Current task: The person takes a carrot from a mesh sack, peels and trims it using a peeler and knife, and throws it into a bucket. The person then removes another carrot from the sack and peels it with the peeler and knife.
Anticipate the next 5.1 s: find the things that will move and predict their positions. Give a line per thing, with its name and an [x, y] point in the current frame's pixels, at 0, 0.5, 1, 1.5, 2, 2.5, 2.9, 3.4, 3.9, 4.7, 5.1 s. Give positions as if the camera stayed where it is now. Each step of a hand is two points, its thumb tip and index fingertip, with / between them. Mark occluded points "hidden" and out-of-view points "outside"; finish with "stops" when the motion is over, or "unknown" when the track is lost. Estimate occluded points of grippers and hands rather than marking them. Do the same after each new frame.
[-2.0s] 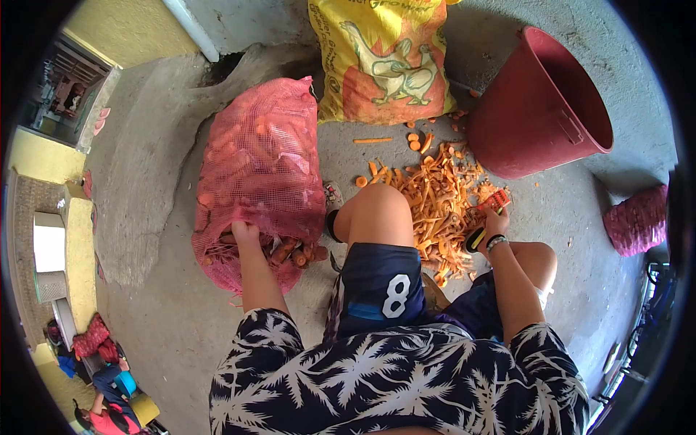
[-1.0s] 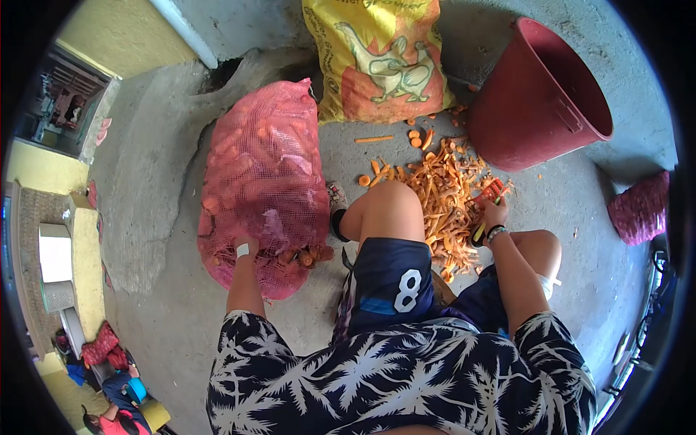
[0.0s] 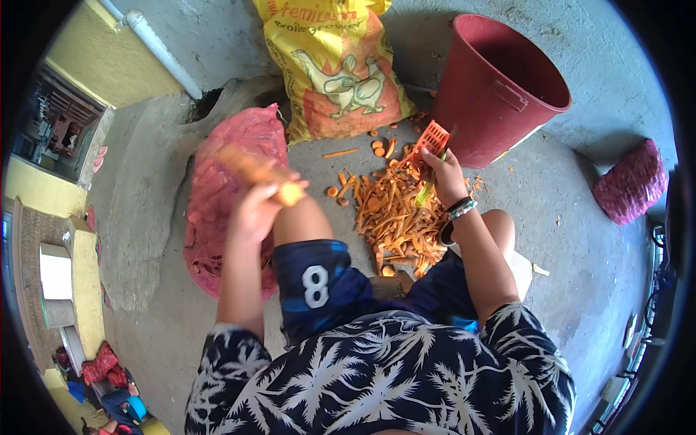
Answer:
carrot: [259, 174] [372, 159] [400, 180] [354, 146] [370, 153] [373, 154] [380, 156] [385, 166] [367, 159] [377, 149] [385, 150]
orange plastic peeler: [430, 142] [403, 166] [394, 173] [385, 180] [388, 177] [385, 177] [388, 148] [400, 140] [426, 144] [407, 136] [462, 123]
green-handled knife: [434, 177] [416, 169] [408, 179] [400, 189] [402, 188] [404, 185] [407, 160] [426, 150] [430, 156] [415, 158] [452, 146]
left hand: [272, 189]/[277, 163] [376, 180]/[370, 171] [400, 195]/[392, 182] [360, 146]/[354, 140] [376, 155]/[369, 148] [378, 157]/[372, 147] [375, 155]/[376, 153] [377, 158]/[384, 159] [360, 151]/[372, 151] [364, 141]/[381, 139] [374, 136]/[389, 146]
right hand: [425, 149]/[424, 149] [410, 176]/[410, 168] [404, 208]/[408, 204] [385, 187]/[382, 185] [385, 178]/[384, 175] [385, 179]/[386, 178] [392, 171]/[392, 160] [403, 155]/[413, 143] [426, 158]/[432, 156] [398, 145]/[402, 134] [451, 120]/[456, 119]

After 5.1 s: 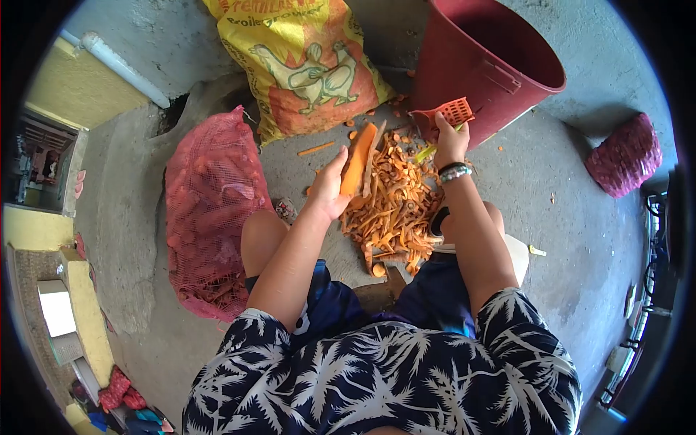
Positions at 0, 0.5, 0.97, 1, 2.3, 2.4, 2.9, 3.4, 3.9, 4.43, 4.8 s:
carrot: [358, 160] [359, 156] [352, 155] [352, 155] [355, 158] [361, 164] [358, 171] [347, 156] [346, 161] [373, 182] [353, 158]
orange plastic peeler: [447, 114] [387, 139] [389, 138] [387, 140] [390, 139] [392, 132] [450, 99] [388, 141] [404, 126] [425, 100] [391, 144]
green-handled knife: [437, 142] [398, 164] [399, 164] [397, 165] [400, 165] [400, 162] [443, 132] [395, 169] [404, 160] [424, 132] [399, 170]
left hand: [342, 145]/[362, 153] [343, 144]/[361, 141] [339, 145]/[360, 144] [339, 146]/[359, 144] [343, 146]/[363, 146] [348, 152]/[366, 153] [344, 156]/[367, 162] [334, 147]/[356, 147] [334, 148]/[352, 147] [360, 161]/[379, 168] [342, 148]/[362, 148]
right hand: [434, 112]/[440, 110] [382, 143]/[384, 137] [378, 151]/[381, 138] [377, 151]/[380, 139] [378, 151]/[382, 140] [386, 140]/[390, 131] [440, 104]/[445, 102] [378, 150]/[381, 144] [392, 133]/[398, 125] [416, 107]/[420, 104] [381, 151]/[386, 140]

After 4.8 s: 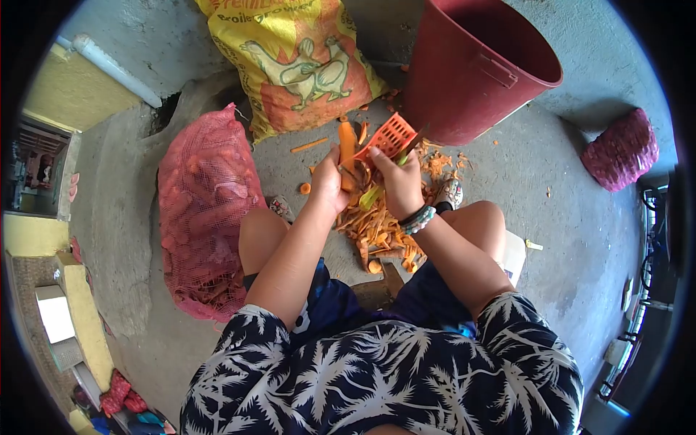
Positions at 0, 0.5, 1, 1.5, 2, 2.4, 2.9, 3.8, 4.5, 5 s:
carrot: [347, 154] [348, 166] [359, 183] [353, 176] [351, 172] [345, 162] [359, 179] [357, 177] [341, 148] [374, 169]
orange plastic peeler: [386, 140] [419, 108] [432, 95] [386, 119] [398, 119] [438, 105] [442, 101] [447, 105] [416, 133] [404, 121]
green-handled knife: [394, 166] [411, 148] [426, 124] [398, 149] [410, 147] [440, 131] [441, 127] [444, 130] [410, 164] [408, 155]
left hand: [335, 145]/[355, 145] [335, 146]/[356, 154] [345, 160]/[369, 171] [341, 154]/[361, 157] [340, 147]/[361, 157] [335, 147]/[356, 151] [354, 159]/[370, 175] [349, 156]/[371, 167] [322, 141]/[328, 142] [372, 186]/[373, 165]
right hand: [375, 147]/[381, 136] [405, 115]/[410, 113] [416, 97]/[421, 97] [379, 130]/[384, 120] [391, 129]/[396, 117] [433, 109]/[438, 109] [432, 103]/[438, 104] [434, 106]/[442, 106] [411, 135]/[414, 139] [408, 124]/[397, 123]

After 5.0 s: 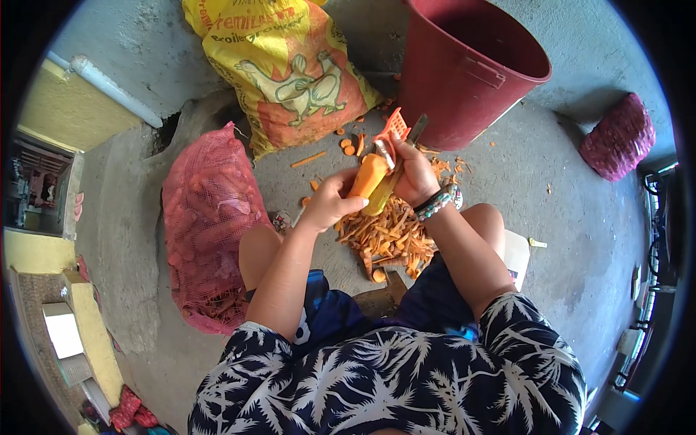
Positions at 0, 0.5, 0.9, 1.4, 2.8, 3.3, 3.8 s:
carrot: [367, 179] [354, 173] [351, 175] [353, 182] [555, 40] hidden hidden
orange plastic peeler: [393, 130] [435, 112] [422, 119] [412, 109] [411, 181] [423, 202] [418, 205]
green-handled knife: [399, 163] [436, 135] [414, 153] [416, 140] hidden hidden hidden
left hand: [365, 196]/[366, 175] [370, 190]/[364, 184] [360, 190]/[358, 176] [355, 195]/[356, 180] [374, 74]/[325, 5] [234, 308]/[219, 297] [215, 287]/[196, 283]
right hand: [397, 134]/[386, 134] [425, 110]/[431, 113] [413, 122]/[416, 125] [401, 119]/[405, 115] [420, 203]/[423, 191] [414, 211]/[419, 206] [411, 213]/[416, 207]

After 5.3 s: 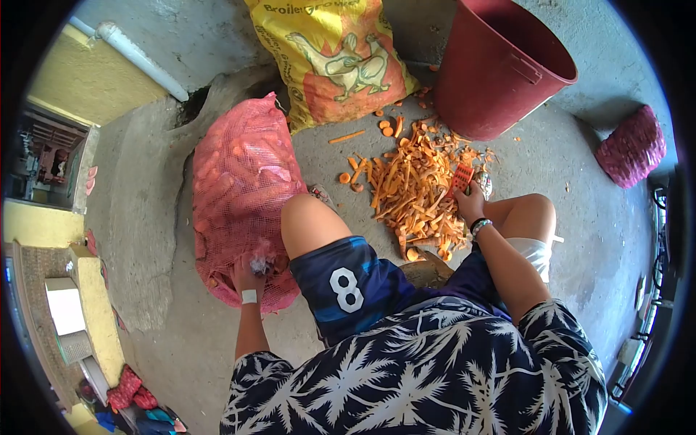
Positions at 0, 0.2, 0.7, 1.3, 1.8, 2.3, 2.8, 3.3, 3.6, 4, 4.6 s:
carrot: hidden [252, 280] [351, 152] [444, 178] [429, 176] [430, 181] [437, 181] [460, 209] [399, 152] [414, 175] [427, 188]
orange plastic peeler: [461, 178] [454, 178] [447, 171] [472, 149] [476, 148] [463, 183] [461, 185] [443, 189] [435, 191] [424, 197] [446, 161]
green-handled knife: hidden hidden [445, 199] [471, 176] [484, 176] [470, 170] [471, 171] [457, 188] [450, 197] [441, 208] [459, 178]
crumpled white paper scrap: [259, 264] [252, 279] [373, 200] [430, 169] [472, 193] stops
left hand: [263, 273]/[248, 254] [259, 284]/[240, 269] [335, 183]/[309, 163] [395, 168]/[388, 169] [440, 210]/[424, 184] [432, 215]/[416, 187] [440, 215]/[425, 190] [450, 234]/[440, 208] [394, 158]/[406, 152] [405, 171]/[403, 161] [442, 210]/[434, 194]
right hand: [455, 188]/[459, 184] [448, 187]/[453, 181] [454, 169]/[441, 173] [477, 151]/[467, 149] [481, 153]/[469, 154] [467, 177]/[468, 172] [463, 174]/[463, 171] [452, 197]/[449, 194] [441, 195]/[445, 197] [430, 189]/[425, 197] [446, 170]/[441, 168]

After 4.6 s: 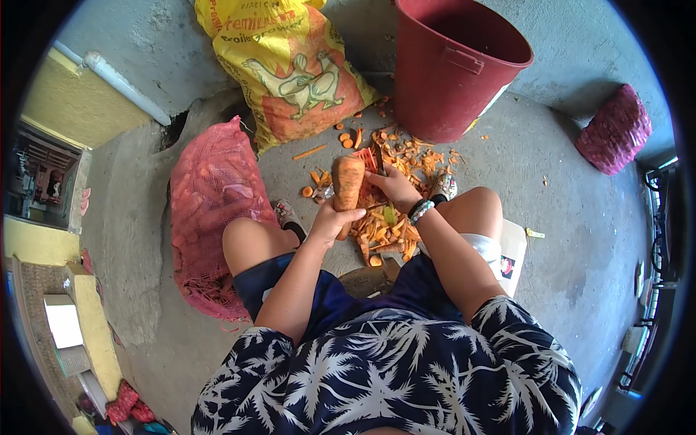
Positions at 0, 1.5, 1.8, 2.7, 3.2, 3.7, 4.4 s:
carrot: [347, 192] [300, 176] [312, 179] [335, 186] [341, 200] [341, 211] [354, 212]
orange plastic peeler: [368, 165] [320, 162] [338, 166] [372, 201] [378, 207] [383, 210] hidden
green-handled knife: [383, 179] [365, 176] [383, 166] [372, 179] [372, 185] [373, 188] [370, 181]
left hand: [361, 213]/[358, 198] [314, 181]/[320, 174] [326, 193]/[332, 183] [332, 210]/[326, 192] [339, 229]/[339, 221] [339, 234]/[339, 226] [344, 233]/[346, 220]
right hand: [367, 174]/[364, 173] [368, 185]/[359, 164] [367, 170]/[362, 167] [365, 186]/[372, 185] [367, 190]/[373, 187] [370, 195]/[373, 193] [372, 195]/[377, 191]

